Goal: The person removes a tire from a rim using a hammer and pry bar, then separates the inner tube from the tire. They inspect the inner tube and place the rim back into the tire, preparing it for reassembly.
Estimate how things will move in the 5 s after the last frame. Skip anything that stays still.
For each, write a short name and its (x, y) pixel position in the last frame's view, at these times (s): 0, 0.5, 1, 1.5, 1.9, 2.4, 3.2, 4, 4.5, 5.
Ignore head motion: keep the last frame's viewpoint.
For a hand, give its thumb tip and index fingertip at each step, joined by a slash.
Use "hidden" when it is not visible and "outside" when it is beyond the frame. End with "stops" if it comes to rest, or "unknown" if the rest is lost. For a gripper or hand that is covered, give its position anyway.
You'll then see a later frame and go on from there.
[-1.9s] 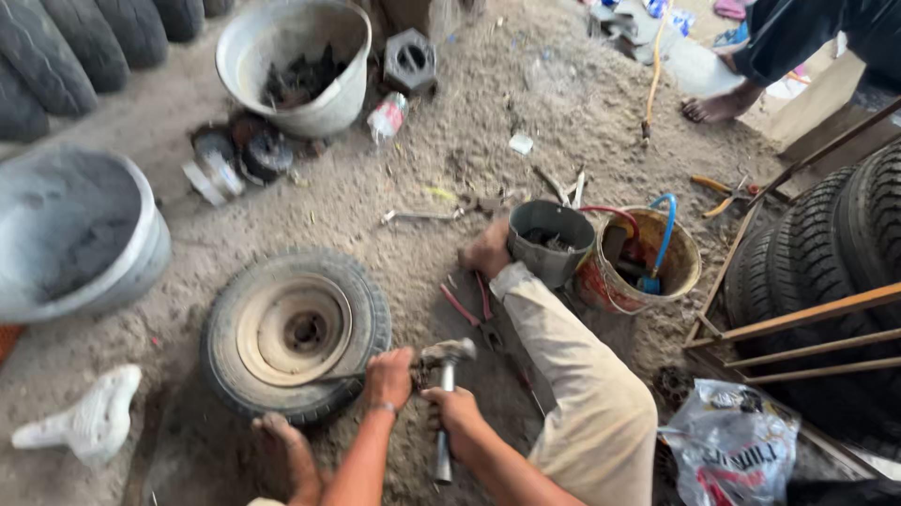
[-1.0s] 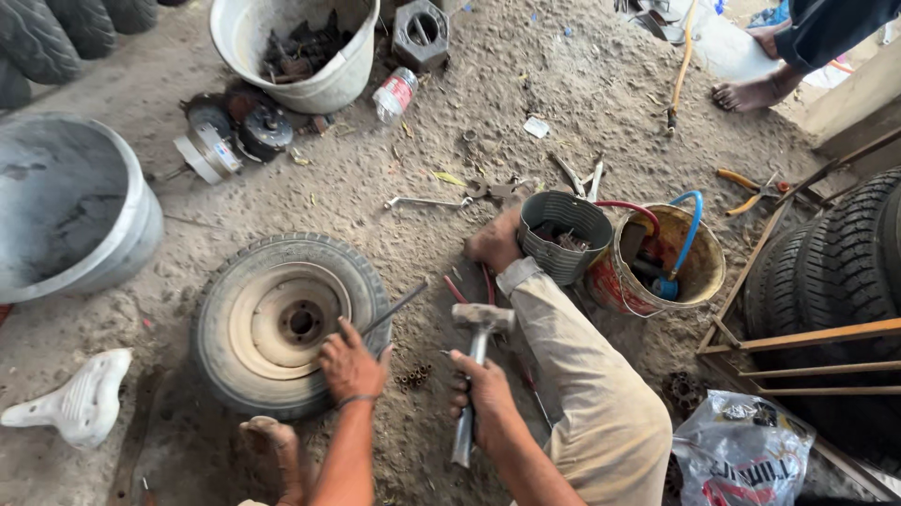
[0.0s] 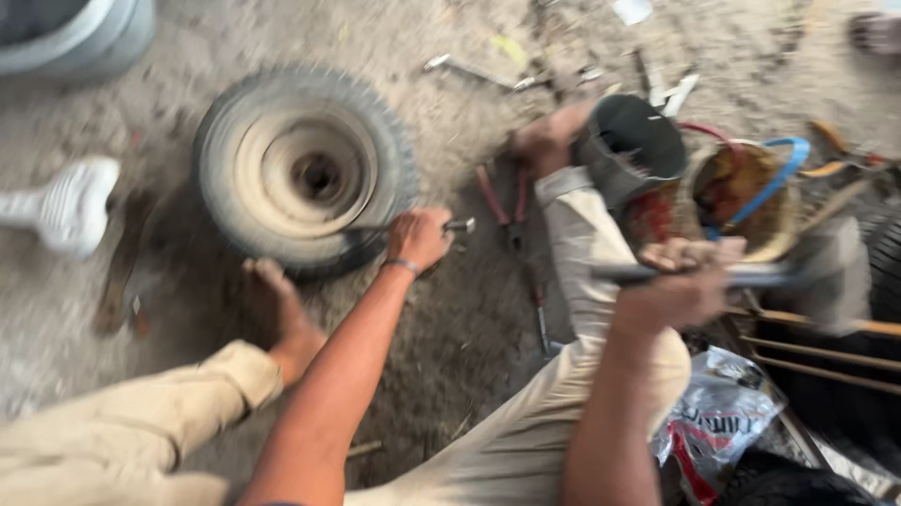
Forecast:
small black tire: (306, 170) (306, 170) (306, 170) (314, 162) (332, 159) (332, 159) (332, 159) (330, 150) (327, 157) (333, 158)
metal-handled hammer: (753, 275) (612, 235) (482, 262) (522, 237) (634, 242) (517, 258) (610, 228) (533, 258) (568, 252) (502, 250)
steel pry bar: (405, 228) (385, 255) (394, 252) (441, 207) (480, 160) (484, 208) (481, 230) (433, 215) (479, 128) (446, 214)
rusty rim half with hub: (306, 171) (306, 171) (306, 171) (316, 151) (329, 154) stops
left hand: (449, 232)/(442, 227) (426, 249)/(423, 245) (382, 234)/(396, 201) (388, 249)/(341, 191) (469, 183)/(448, 151) (467, 212)/(462, 206) (459, 239)/(454, 236) (363, 260)/(356, 188) (439, 184)/(390, 139) (466, 199)/(464, 200)
right hand: (718, 244)/(705, 237) (610, 221)/(597, 239) (492, 236)/(478, 261) (527, 219)/(508, 238) (616, 233)/(606, 248) (500, 233)/(503, 248) (610, 207)/(600, 227) (531, 226)/(527, 248) (565, 231)/(564, 245) (473, 241)/(484, 252)

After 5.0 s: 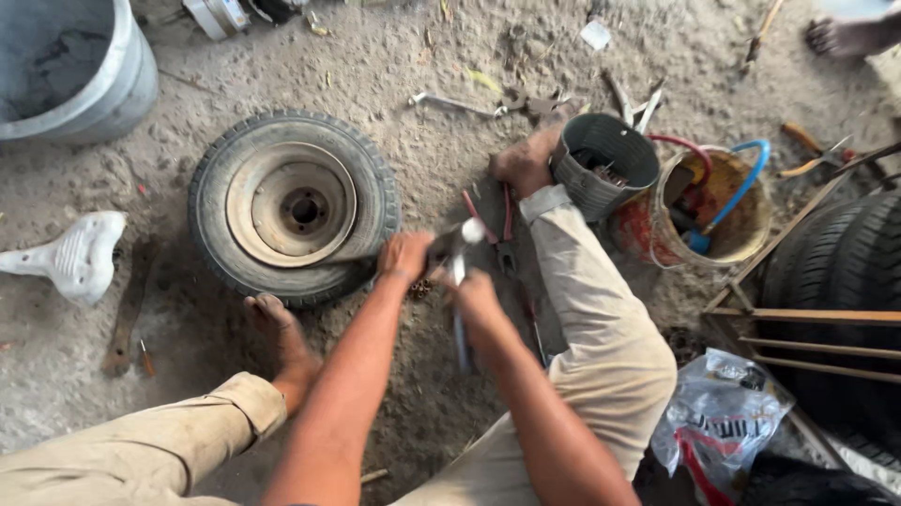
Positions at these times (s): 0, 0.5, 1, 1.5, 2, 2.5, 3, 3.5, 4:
small black tire: (294, 209) (294, 209) (294, 209) (294, 209) (294, 209) (294, 209) (294, 209) (318, 204) (343, 232)
metal-handled hammer: (459, 281) (476, 302) (485, 283) (509, 289) (420, 338) (447, 300) (486, 250) (475, 257) (518, 233)
steel pry bar: (377, 254) (378, 259) (344, 289) (342, 292) (321, 288) (362, 289) (512, 378) stops
rusty rim half with hub: (291, 204) (291, 204) (291, 204) (291, 204) (291, 204) (291, 204) (291, 204) (303, 181) hidden
left hand: (432, 234)/(431, 236) (405, 266)/(409, 262) (386, 315)/(387, 316) (377, 280)/(361, 293) (357, 275)/(344, 287) (392, 308)/(388, 305) (388, 288)/(374, 236) (386, 251)/(359, 176) (291, 172)/(299, 173)
right hand: (431, 274)/(444, 284) (468, 280)/(458, 284) (482, 254)/(480, 276) (485, 290)/(496, 289) (421, 359)/(411, 332) (450, 318)/(433, 307) (461, 269)/(483, 290) (454, 261)/(461, 273) (506, 237)/(502, 235)

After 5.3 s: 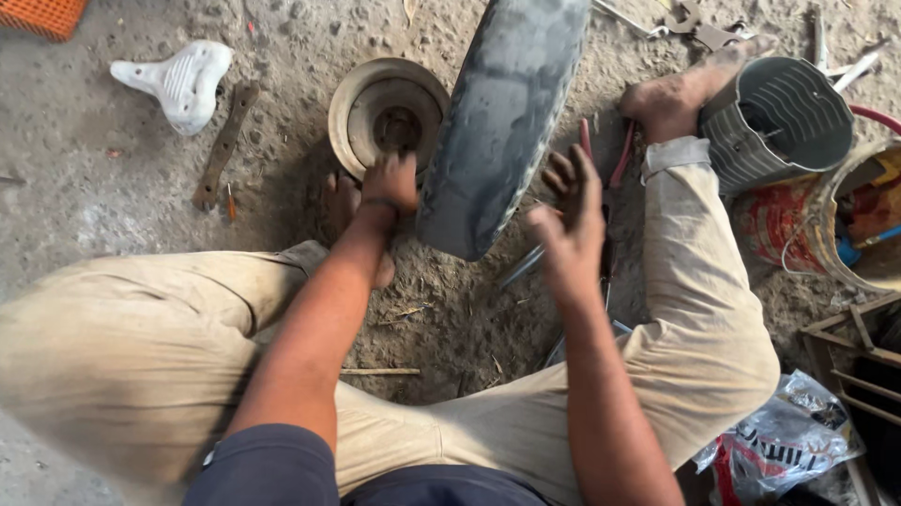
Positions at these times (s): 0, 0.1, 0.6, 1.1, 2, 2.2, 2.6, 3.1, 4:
small black tire: (503, 119) (490, 118) (511, 107) (444, 129) (361, 109) (372, 112) (381, 97) stops
rusty rim half with hub: (387, 119) (385, 119) (313, 123) (269, 197) (249, 205) stops
white rim half: hidden hidden hidden (499, 102) (349, 92) (371, 105) (381, 88) stops
long red-handled screwdriver: hidden hidden hidden hidden hidden hidden (665, 281) (665, 281) (690, 318)
left hand: (415, 181)/(411, 160) (403, 178)/(403, 176) (260, 96)/(264, 102) (241, 118)/(231, 129) (265, 104)/(255, 121) (391, 81)/(367, 68) (406, 176)/(393, 152) (410, 173)/(395, 148) (429, 166)/(409, 142)
right hand: (529, 209)/(577, 149) (466, 225)/(538, 147) (521, 175)/(549, 133) (453, 200)/(486, 144) (654, 206)/(682, 182) (882, 308)/(867, 295) (532, 369)/(539, 362) (591, 330)/(603, 337) (688, 311)/(672, 301)

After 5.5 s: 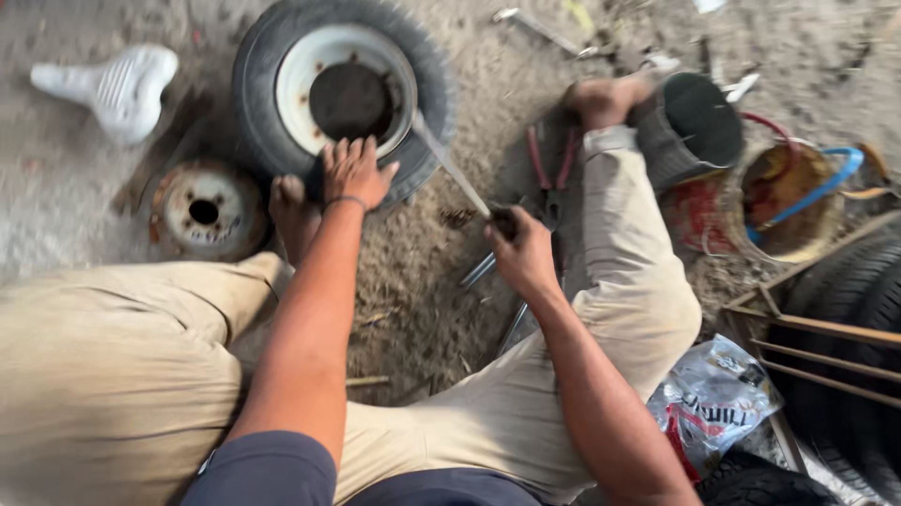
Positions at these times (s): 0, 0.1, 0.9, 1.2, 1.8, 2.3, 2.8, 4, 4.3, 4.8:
long red-handled screwdriver: (462, 180) (453, 192) (433, 204) (440, 205) (433, 212) (428, 218) (460, 208) (448, 191) (438, 199) (434, 216)
left hand: (395, 165)/(369, 136) (397, 165)/(370, 137) (398, 173)/(366, 149) (396, 178)/(365, 147) (398, 169)/(372, 137) (377, 171)/(347, 157) (399, 177)/(368, 161) (398, 147)/(369, 148) (389, 176)/(360, 156) (381, 174)/(353, 161)
right hand: (490, 223)/(496, 213) (484, 237)/(487, 223) (454, 254)/(460, 236) (467, 244)/(479, 245) (362, 67)/(368, 72) (441, 270)/(453, 266) (484, 241)/(487, 233) (477, 225)/(491, 225) (467, 240)/(474, 237) (353, 97)/(350, 97)

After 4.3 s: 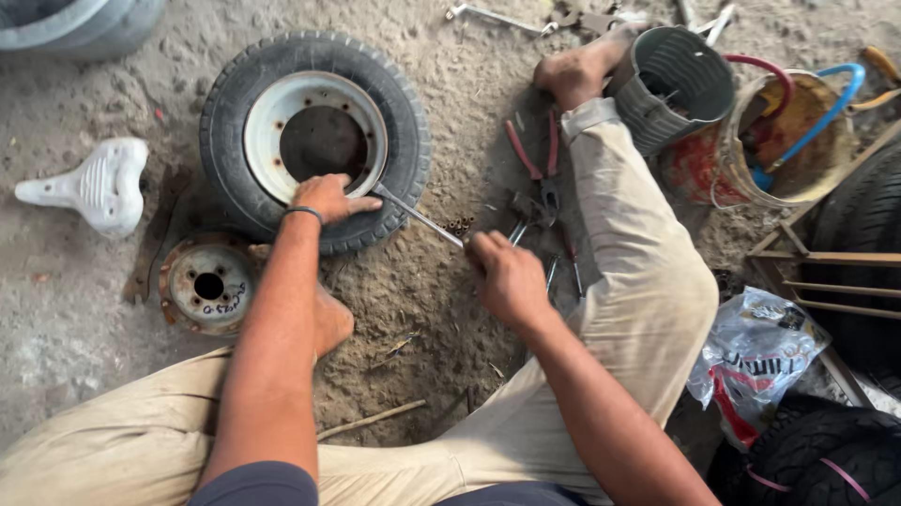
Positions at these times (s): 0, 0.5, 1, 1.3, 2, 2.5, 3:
white rim half: (315, 138) (315, 138) (315, 138) (323, 138) (324, 136) (322, 137) (136, 216)
long red-handled screwdriver: (432, 225) (432, 231) (433, 234) (458, 198) (443, 217) (435, 227) (485, 194)
left hand: (380, 203)/(347, 189) (372, 203)/(342, 197) (378, 199)/(344, 202) (395, 176)/(362, 183) (378, 207)/(365, 184) (379, 199)/(346, 179) (212, 222)/(173, 216)
right hand: (471, 258)/(477, 253) (322, 148)/(320, 148) (467, 274)/(476, 277) (496, 225)/(505, 216) (345, 156)/(359, 146) (476, 261)/(479, 259) (479, 232)/(488, 227)

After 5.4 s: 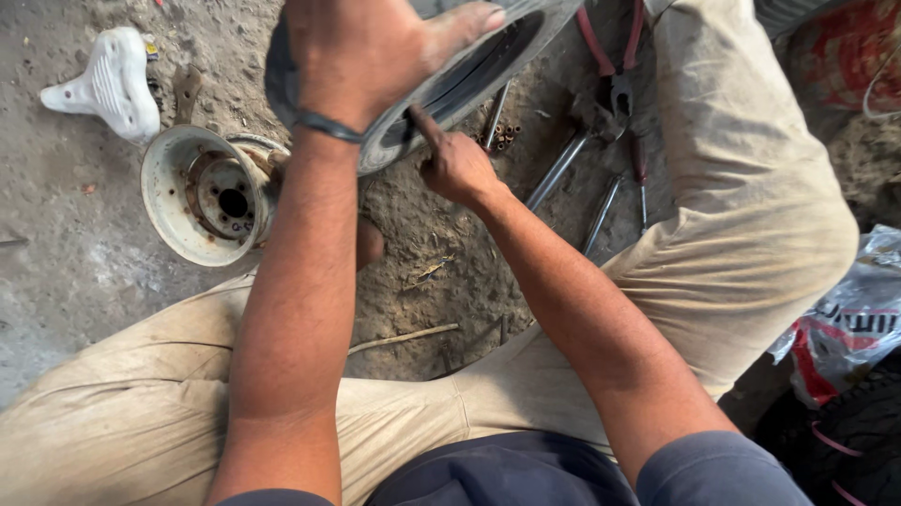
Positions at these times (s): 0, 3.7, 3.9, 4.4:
black inner tube: (472, 77) (492, 89) (472, 91) (443, 90)
right hand: (437, 166)/(415, 100) (413, 131)/(408, 116) (414, 144)/(411, 129) (431, 119)/(428, 96)

